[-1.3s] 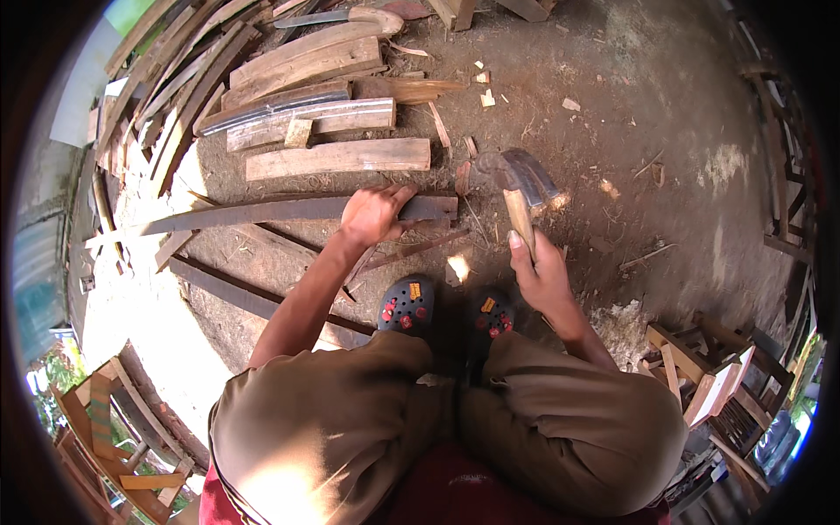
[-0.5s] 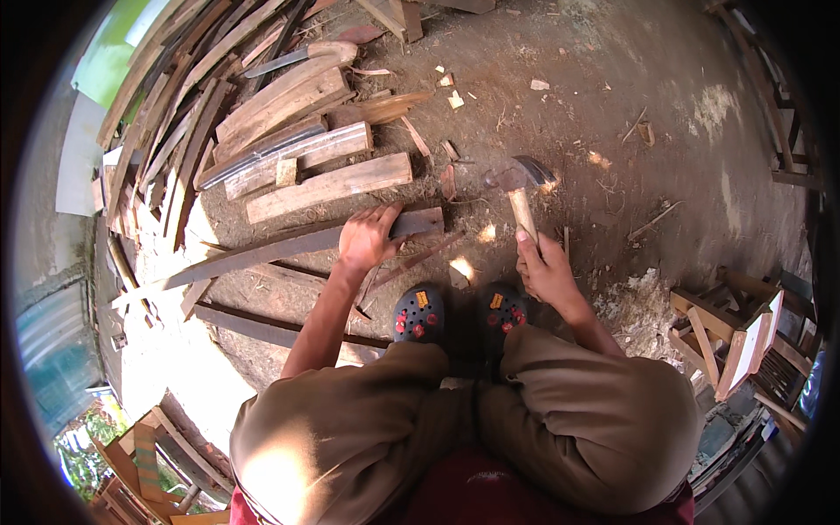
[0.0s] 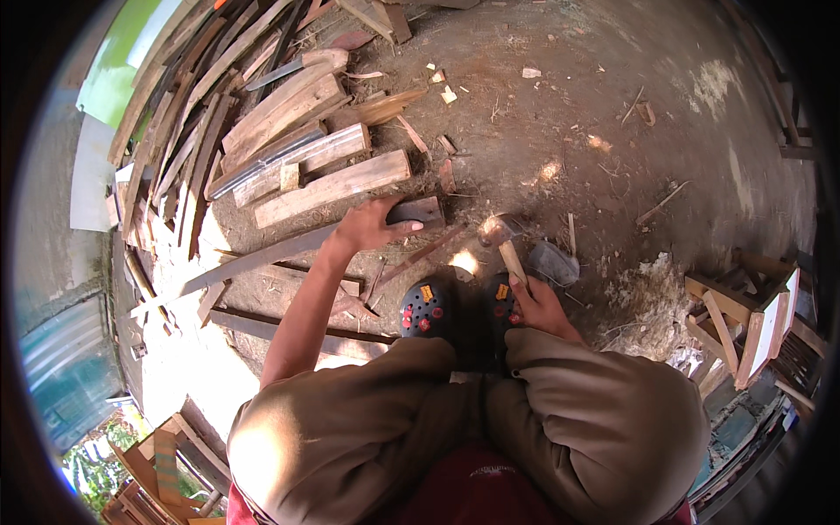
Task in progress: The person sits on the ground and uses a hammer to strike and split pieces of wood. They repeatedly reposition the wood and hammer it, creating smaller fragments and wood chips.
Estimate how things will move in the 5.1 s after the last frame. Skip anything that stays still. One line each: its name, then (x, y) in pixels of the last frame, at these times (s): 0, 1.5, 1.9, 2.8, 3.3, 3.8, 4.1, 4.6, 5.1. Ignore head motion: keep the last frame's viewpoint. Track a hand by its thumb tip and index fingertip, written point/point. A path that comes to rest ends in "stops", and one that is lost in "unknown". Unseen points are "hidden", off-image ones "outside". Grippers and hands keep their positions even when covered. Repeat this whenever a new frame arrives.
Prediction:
long dark wooden plank: (295, 244) (315, 226) (313, 225) (316, 244) (292, 241) (234, 204) (215, 149) (200, 132) (192, 77)
claw hammer with wooden handle: (508, 253) (562, 201) (543, 207) (538, 215) (556, 200) (523, 103) (535, 45) outside outside
left hand: (420, 230)/(398, 198) (468, 202)/(433, 163) (468, 205)/(433, 162) (467, 227)/(439, 175) (425, 219)/(403, 175) (366, 150)/(344, 108) (325, 83)/(302, 47) (269, 102)/(251, 75) (292, 42)/(257, 26)
right hand: (515, 276)/(511, 295) (555, 217)/(525, 234) (532, 223)/(512, 241) (524, 240)/(526, 259) (554, 225)/(554, 246) (537, 118)/(545, 152) (548, 63)/(556, 97) outside/(480, 19) outside

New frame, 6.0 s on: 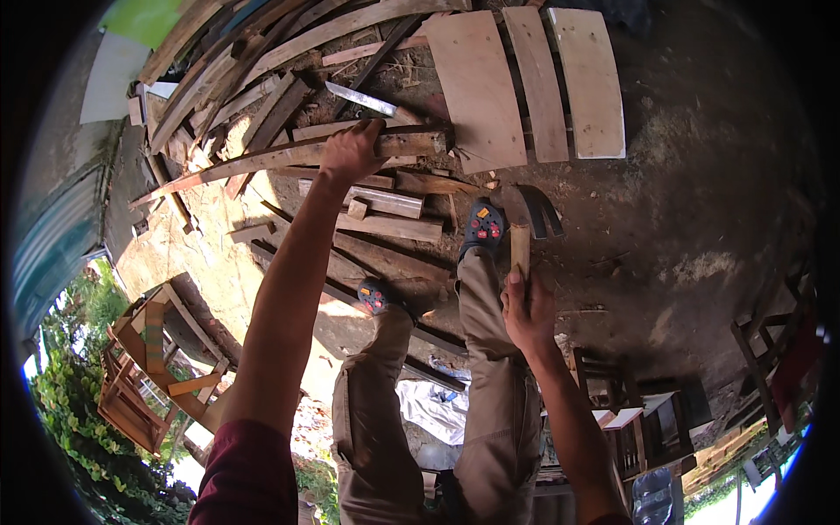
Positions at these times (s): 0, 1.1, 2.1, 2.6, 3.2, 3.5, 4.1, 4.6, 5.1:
claw hammer with wooden handle: (521, 241) (495, 182) (515, 200) (490, 177) (516, 229) (505, 225) (486, 187) (465, 176) (513, 177)
left hand: (383, 155)/(380, 124) (398, 141)/(391, 128) (403, 144)/(400, 123) (408, 149)/(402, 121) (406, 165)/(399, 113) (403, 153)/(385, 95) (403, 148)/(391, 103) stops
right hand: (510, 275)/(512, 285) (481, 214)/(492, 215) (482, 226)/(491, 226) (482, 212)/(492, 220) (501, 254)/(495, 270) (489, 251)/(490, 270) (466, 219)/(473, 223) (461, 212)/(470, 208) (492, 209)/(489, 222)

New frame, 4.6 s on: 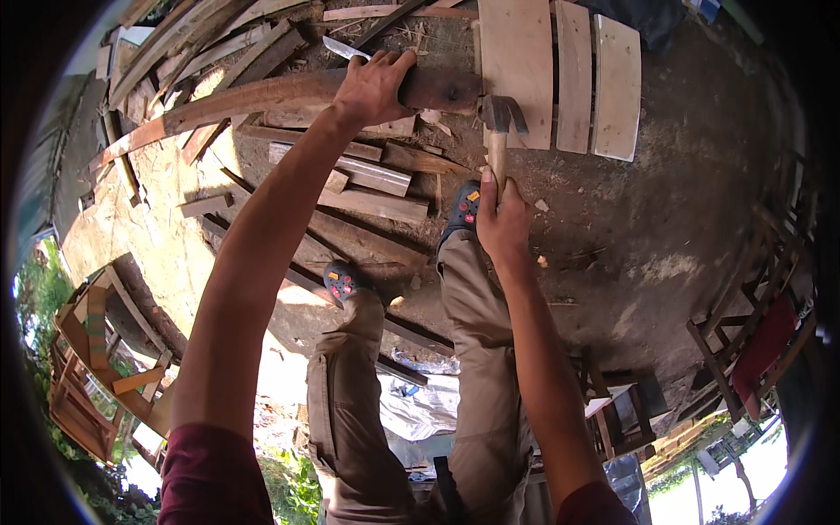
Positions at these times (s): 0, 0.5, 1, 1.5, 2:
long dark wooden plank: (278, 93) (284, 93) (319, 80) (345, 86) (342, 86)
claw hammer with wooden handle: (497, 147) (552, 155) (570, 176) (561, 194) (586, 158)
left hand: (412, 112)/(409, 64) (409, 107)/(409, 60) (449, 105)/(459, 58) (445, 108)/(459, 66) (448, 105)/(457, 75)
right hand: (491, 185)/(493, 183) (529, 185)/(515, 199) (547, 200)/(529, 218) (548, 214)/(534, 229) (562, 180)/(549, 191)

